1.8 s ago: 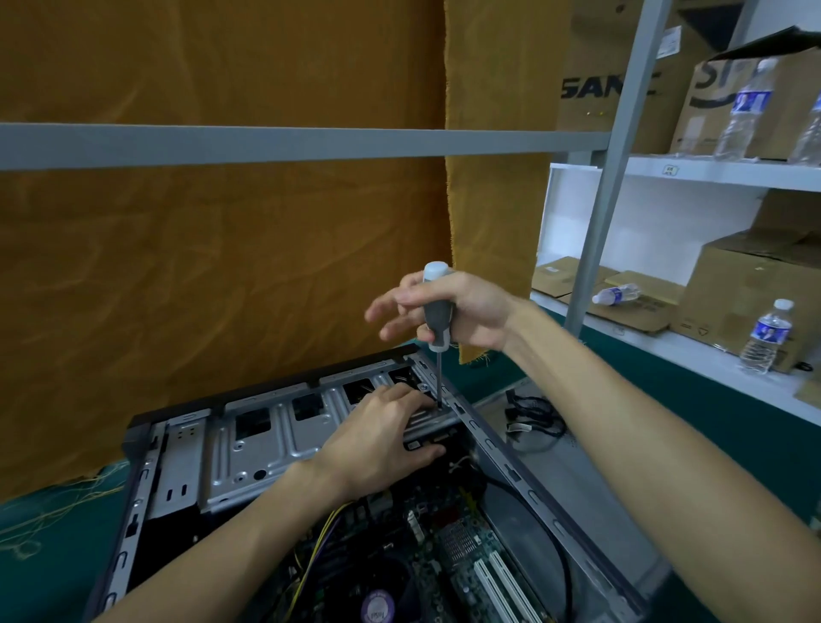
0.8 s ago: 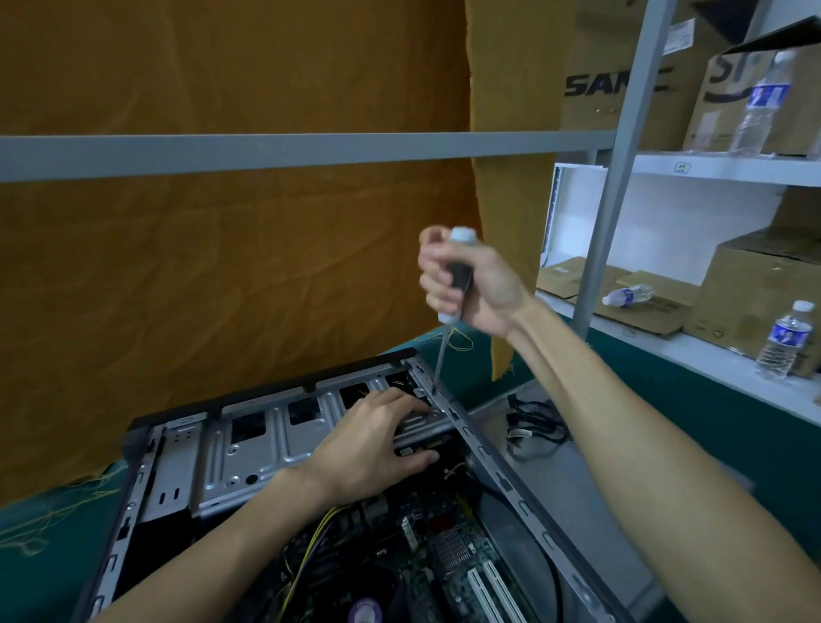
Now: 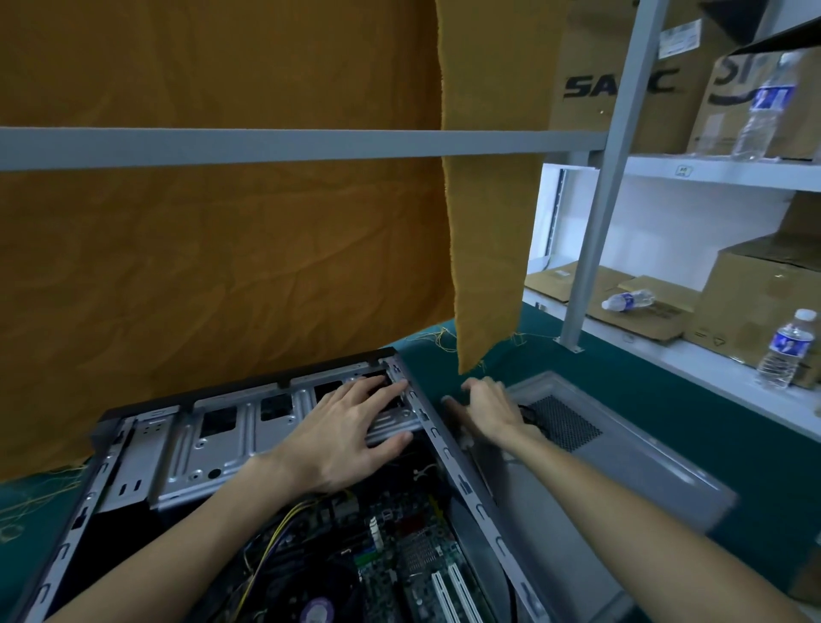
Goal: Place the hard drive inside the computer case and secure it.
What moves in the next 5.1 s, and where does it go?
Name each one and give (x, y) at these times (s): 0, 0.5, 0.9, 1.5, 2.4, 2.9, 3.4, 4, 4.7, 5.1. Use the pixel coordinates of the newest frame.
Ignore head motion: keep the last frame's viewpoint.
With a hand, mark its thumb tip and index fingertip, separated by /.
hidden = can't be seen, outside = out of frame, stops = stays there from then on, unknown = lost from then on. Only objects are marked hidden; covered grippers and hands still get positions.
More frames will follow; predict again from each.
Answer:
gray-handled screwdriver: (467, 439) hidden hidden hidden hidden hidden hidden hidden (471, 410) (471, 410)
black SATA cable with white tag: (530, 417) (518, 443) (504, 398) (293, 426) (268, 527) (287, 553) (279, 562) (335, 536) (367, 493) (364, 498)
left hand: (410, 431)/(407, 376) (408, 432)/(405, 376) (407, 426)/(405, 378) (359, 358)/(371, 361) (361, 407)/(377, 425) (389, 443)/(407, 427) (403, 446)/(411, 441) (383, 412)/(389, 417) (389, 458)/(415, 425) (383, 462)/(408, 443)
right hand: (453, 396)/(467, 390) (510, 421)/(523, 429) (503, 332)/(503, 332) (415, 359)/(403, 339) (379, 449)/(381, 473) (403, 440)/(368, 439) (410, 442)/(370, 458) (435, 422)/(425, 462) (439, 424)/(421, 456) (432, 433)/(416, 463)

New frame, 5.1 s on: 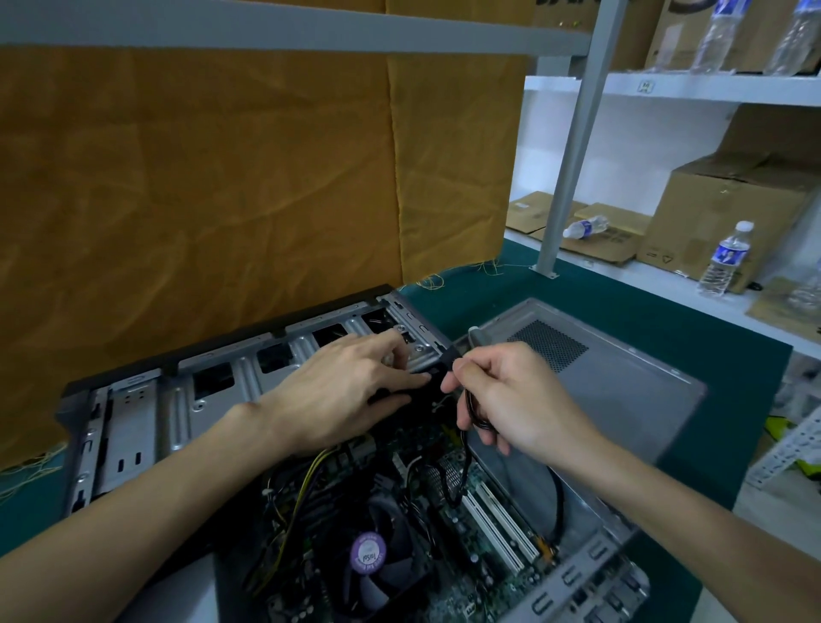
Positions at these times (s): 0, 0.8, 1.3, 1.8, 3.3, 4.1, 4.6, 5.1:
black SATA cable with white tag: (471, 421) (462, 467) (463, 471) (456, 478) (451, 421) (451, 427) stops
left hand: (409, 397)/(430, 375) (420, 399)/(389, 370) (424, 391)/(385, 368) (423, 385)/(385, 365) (435, 393)/(432, 382) (435, 394)/(431, 385) (430, 393)/(425, 386) (432, 384)/(411, 351)
right hand: (460, 361)/(448, 392) (446, 393)/(444, 422) (448, 406)/(436, 414) (444, 409)/(442, 431) (434, 386)/(438, 374) (437, 379)/(434, 376) (439, 379)/(439, 381) (433, 385)/(431, 352)

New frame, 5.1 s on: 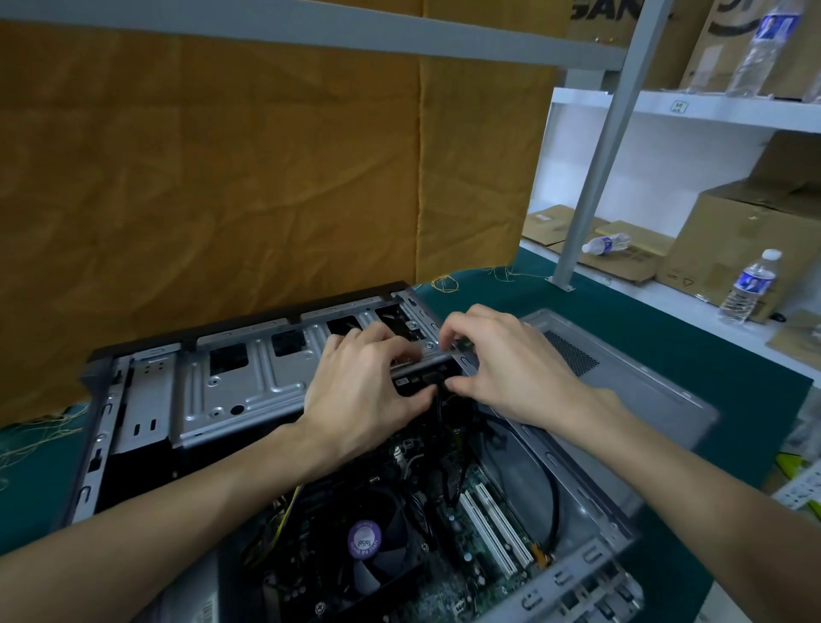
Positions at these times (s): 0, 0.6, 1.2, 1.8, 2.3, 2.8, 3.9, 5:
black SATA cable with white tag: (454, 426) (453, 427) (453, 421) (455, 429) (430, 431) (431, 432) (451, 385) (464, 414)
left hand: (440, 380)/(421, 348) (439, 378)/(428, 359) (441, 373)/(424, 365) (427, 387)/(423, 365) (401, 400)/(418, 400) (421, 405)/(421, 422) (364, 299)/(372, 322) (413, 377)/(416, 405)
right hand: (440, 382)/(441, 350) (437, 378)/(421, 352) (434, 376)/(425, 352) (433, 377)/(423, 349) (447, 519)/(445, 460) (435, 437)/(458, 461) (446, 346)/(434, 368) (402, 378)/(384, 380)

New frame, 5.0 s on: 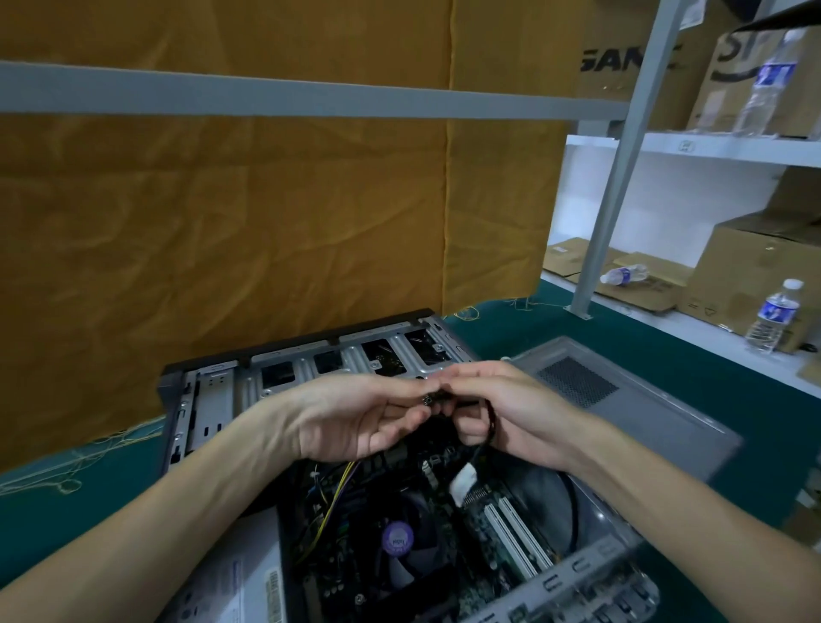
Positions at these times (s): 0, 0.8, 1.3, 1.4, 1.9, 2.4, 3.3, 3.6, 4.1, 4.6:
black SATA cable with white tag: (488, 421) (497, 417) (430, 433) (426, 443) (413, 447) (392, 446) (393, 445) (384, 442) (416, 429) (415, 411)
left hand: (443, 387)/(445, 411) (434, 375)/(466, 361) (405, 473)/(403, 467) (407, 480)/(401, 475) (375, 462)/(372, 448) (376, 452)/(367, 440) (378, 449)/(366, 425) (385, 459)/(376, 433) (404, 474)/(380, 438) (413, 483)/(412, 465)
right hand: (432, 390)/(416, 392) (455, 380)/(437, 371) (420, 465)/(408, 421) (434, 458)/(418, 442) (426, 459)/(437, 473) (439, 455)/(445, 468) (426, 462)/(396, 439) (438, 450)/(392, 426) (455, 440)/(473, 462) (459, 422)/(466, 450)

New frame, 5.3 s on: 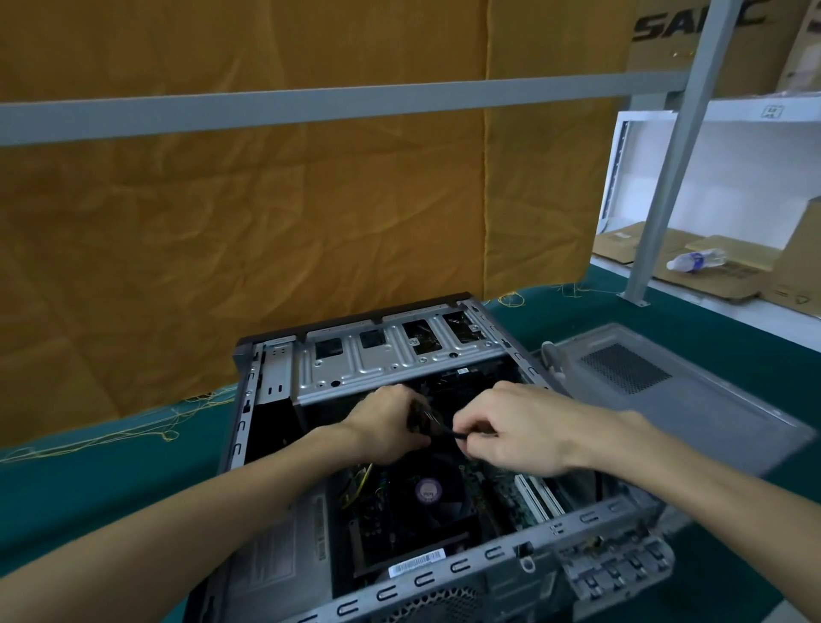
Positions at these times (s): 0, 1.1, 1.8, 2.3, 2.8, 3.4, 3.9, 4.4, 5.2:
black SATA cable with white tag: (440, 429) (433, 431) (441, 437) (450, 432) (459, 439) (457, 444) (456, 444) stops
left hand: (428, 441)/(427, 427) (421, 420)/(406, 396) (412, 413)/(405, 386) (418, 417)/(401, 402) (420, 419)/(405, 393) (413, 410)/(397, 400) (411, 416)/(405, 403) (415, 428)/(412, 410) (409, 421)/(413, 401)
right hand: (467, 437)/(483, 451) (451, 448)/(445, 436) (461, 453)/(442, 435) (477, 441)/(484, 451) (495, 449)/(499, 463) (486, 446)/(493, 463) (488, 447)/(496, 463) (494, 452)/(496, 465) (470, 447)/(462, 443)

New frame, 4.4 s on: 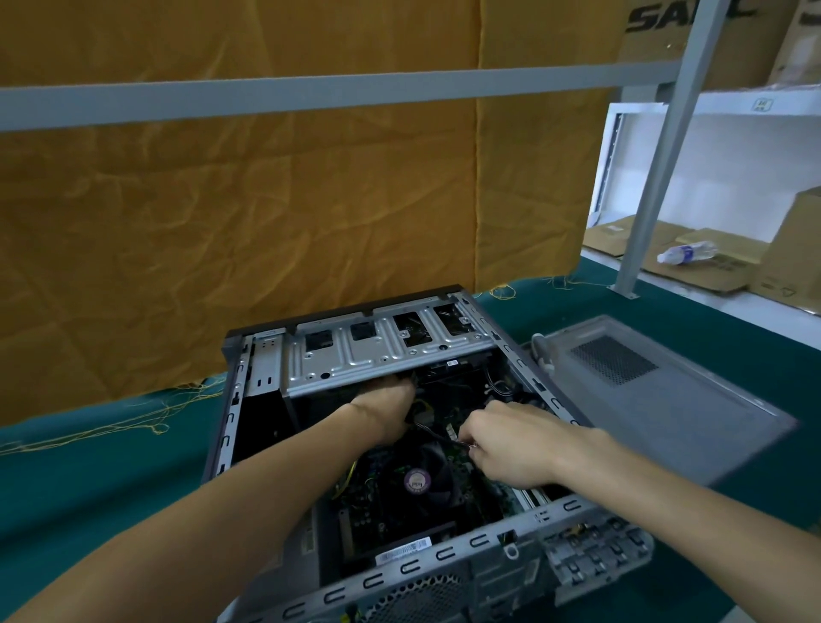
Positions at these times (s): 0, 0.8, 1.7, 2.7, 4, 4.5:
black SATA cable with white tag: (444, 435) (439, 436) (441, 433) (455, 449) (446, 438) (458, 438)
left hand: (406, 419)/(402, 401) (400, 413)/(404, 392) (401, 397)/(396, 382) (394, 413)/(404, 398) (433, 362)/(434, 352) (398, 413)/(415, 409)
right hand: (482, 442)/(484, 455) (459, 438)/(452, 434) (467, 438)/(472, 443) (493, 366)/(474, 334) (466, 385)/(455, 377) (498, 424)/(499, 436)

